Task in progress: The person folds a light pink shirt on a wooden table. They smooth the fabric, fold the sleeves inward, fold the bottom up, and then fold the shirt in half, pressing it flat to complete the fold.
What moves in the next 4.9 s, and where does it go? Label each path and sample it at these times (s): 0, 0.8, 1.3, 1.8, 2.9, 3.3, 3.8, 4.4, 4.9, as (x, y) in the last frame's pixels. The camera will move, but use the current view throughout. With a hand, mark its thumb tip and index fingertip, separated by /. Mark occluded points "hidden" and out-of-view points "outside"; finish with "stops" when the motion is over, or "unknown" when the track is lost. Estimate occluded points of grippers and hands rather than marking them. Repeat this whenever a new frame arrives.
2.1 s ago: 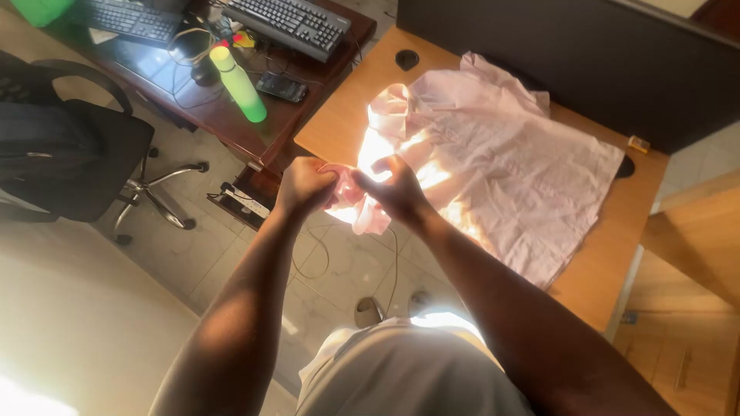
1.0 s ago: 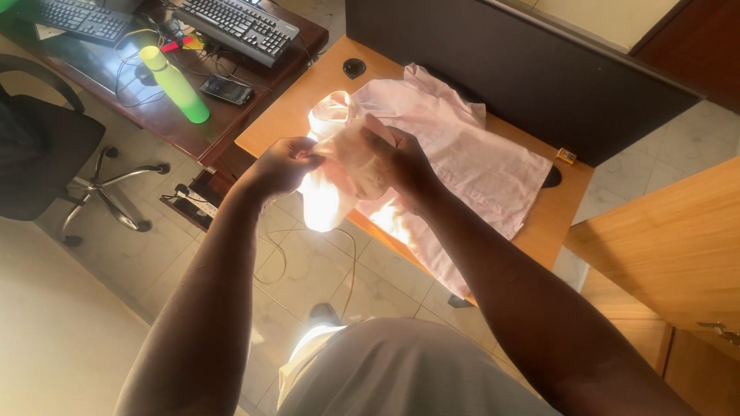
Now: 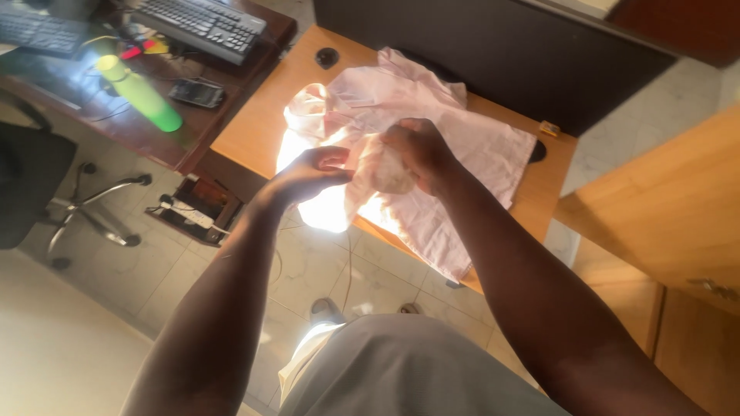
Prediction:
light pink shirt: (445, 156) (430, 178) (454, 153) (403, 159) (410, 153) (411, 151) (404, 146) stops
left hand: (354, 177)/(344, 152) (352, 150)/(374, 138) (382, 156)/(365, 156) (305, 186)/(304, 180) (302, 173)/(311, 169) (299, 169)/(305, 163) (292, 177)/(303, 167) (289, 170)/(299, 164) (293, 168)/(296, 168)
right hand: (385, 136)/(387, 143) (389, 119)/(402, 104) (395, 149)/(385, 136) (421, 167)/(420, 170) (474, 216)/(478, 211) (453, 200)/(454, 195) (380, 193)/(382, 181) (383, 191)/(386, 174) (381, 184)/(378, 182)

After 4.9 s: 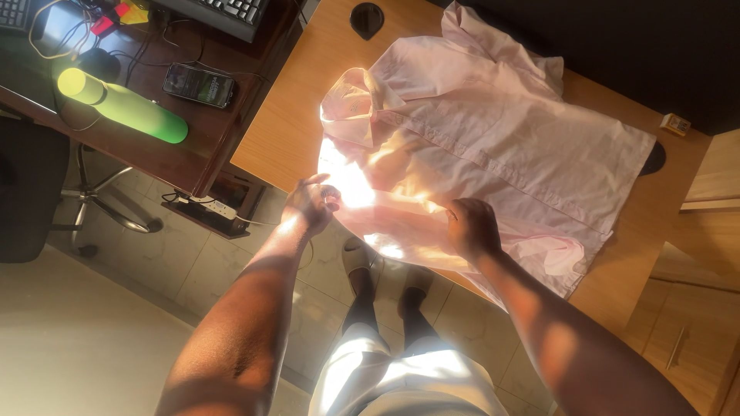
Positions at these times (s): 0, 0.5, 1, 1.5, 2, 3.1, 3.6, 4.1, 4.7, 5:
light pink shirt: (480, 159) (481, 158) (484, 156) (480, 152) (492, 150) (478, 153) stops
left hand: (335, 204)/(339, 202) (328, 201)/(335, 204) (325, 192)/(335, 191) (328, 181)/(339, 180) (322, 174)/(328, 170) (333, 170)/(330, 166) (334, 166)/(332, 164) stops
right hand: (449, 214)/(445, 210) (432, 267)/(428, 256) (441, 257)/(430, 259) (448, 193)/(446, 200) (427, 168)/(435, 160) (419, 163)/(422, 166) (435, 165)/(436, 161) (439, 182)/(448, 178) (501, 192)/(504, 183) (523, 140)/(520, 130)

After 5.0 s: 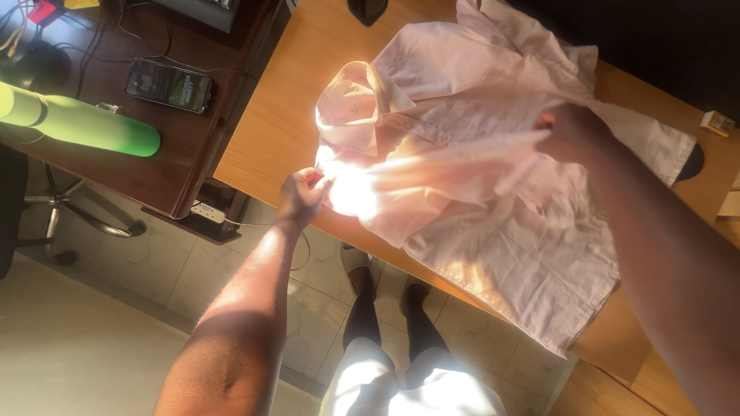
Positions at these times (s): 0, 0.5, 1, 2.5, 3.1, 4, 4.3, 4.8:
light pink shirt: (495, 165) (495, 167) (490, 169) (484, 170) (484, 156) stops
left hand: (333, 181)/(329, 184) (332, 177)/(328, 188) (328, 170)/(321, 185) (347, 201)/(348, 207) (364, 208)/(336, 181) (319, 199)/(311, 195) (314, 195)/(309, 197) (311, 197)/(314, 200)
right hand: (545, 150)/(541, 136) (412, 215)/(420, 230) (404, 235)/(409, 250) (414, 218)/(422, 215) (393, 207)/(402, 189) (392, 146)/(395, 151) (377, 146)/(379, 147) (378, 148)/(382, 135)

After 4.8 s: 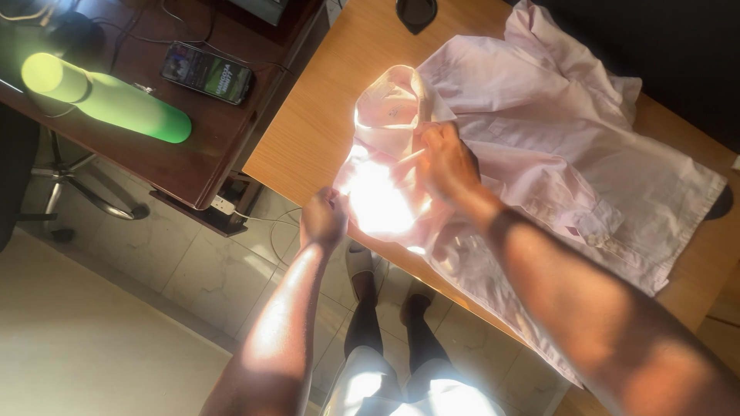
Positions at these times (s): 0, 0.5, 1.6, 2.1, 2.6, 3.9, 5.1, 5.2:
light pink shirt: (523, 185) (526, 189) (526, 192) (530, 191) (527, 191) (523, 194) (540, 208) (540, 206)
left hand: (345, 200)/(345, 203) (347, 191)/(346, 200) (346, 186)/(343, 197) (365, 197)/(359, 203) (395, 197)/(386, 199) (388, 186)/(392, 195) (489, 151)/(476, 149) (488, 150)/(480, 149)
right hand: (420, 160)/(426, 147) (426, 233)/(429, 238) (439, 251)/(440, 264) (450, 229)/(451, 239) (527, 182)/(536, 176) (527, 156)/(540, 148) (593, 201)/(605, 200) (597, 199)/(597, 197)

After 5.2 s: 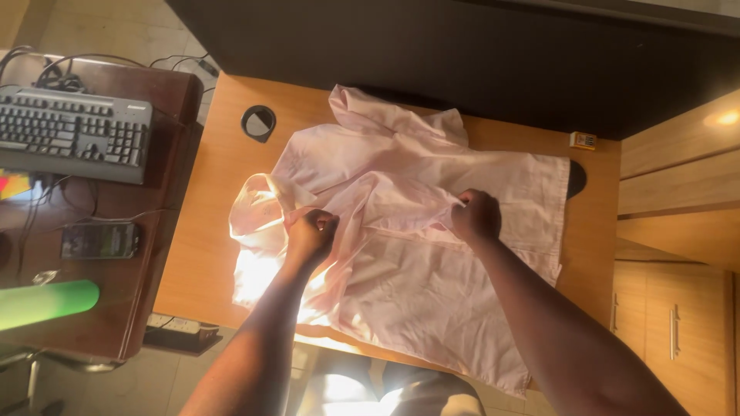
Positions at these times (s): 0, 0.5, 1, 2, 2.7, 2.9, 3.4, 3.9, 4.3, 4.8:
light pink shirt: (408, 237) (403, 233) (397, 227) (407, 220) (400, 224) (401, 224) (406, 217) (407, 219) (407, 218) (409, 224)
left hand: (334, 218)/(333, 217) (333, 220)/(324, 209) (322, 201)/(319, 200) (403, 152)/(403, 150) (390, 126)/(393, 130) (383, 118)/(389, 119) (386, 108)/(391, 113) (387, 143)/(379, 138) (355, 131)/(359, 133) (320, 192)/(323, 188)
right hand: (456, 207)/(457, 205) (475, 145)/(465, 136) (453, 100)/(451, 94) (422, 129)/(416, 122) (447, 106)/(448, 104) (460, 92)/(459, 111) (449, 120)/(420, 147) (438, 126)/(450, 111) (440, 115)/(456, 112) (440, 124)/(465, 126)

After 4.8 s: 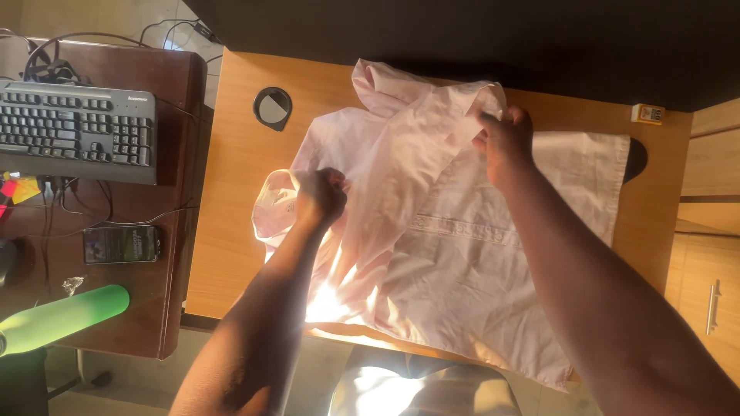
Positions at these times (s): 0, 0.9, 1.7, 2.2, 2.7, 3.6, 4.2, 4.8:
light pink shirt: (439, 224) (425, 226) (425, 230) (421, 227) (420, 228) (421, 231) (422, 229) (415, 232)
left hand: (340, 188)/(342, 182) (331, 221)/(327, 215) (305, 216)/(303, 217) (313, 221)/(308, 223) (309, 221)/(306, 222) (306, 221)/(306, 223) (300, 222)/(291, 225) (272, 284)/(277, 288)
right hand: (480, 109)/(508, 107) (413, 184)/(414, 189) (406, 190)/(411, 198) (399, 225)/(399, 227) (377, 245)/(376, 251) (403, 183)/(409, 192) (377, 221)/(376, 219) (350, 286)/(349, 282)

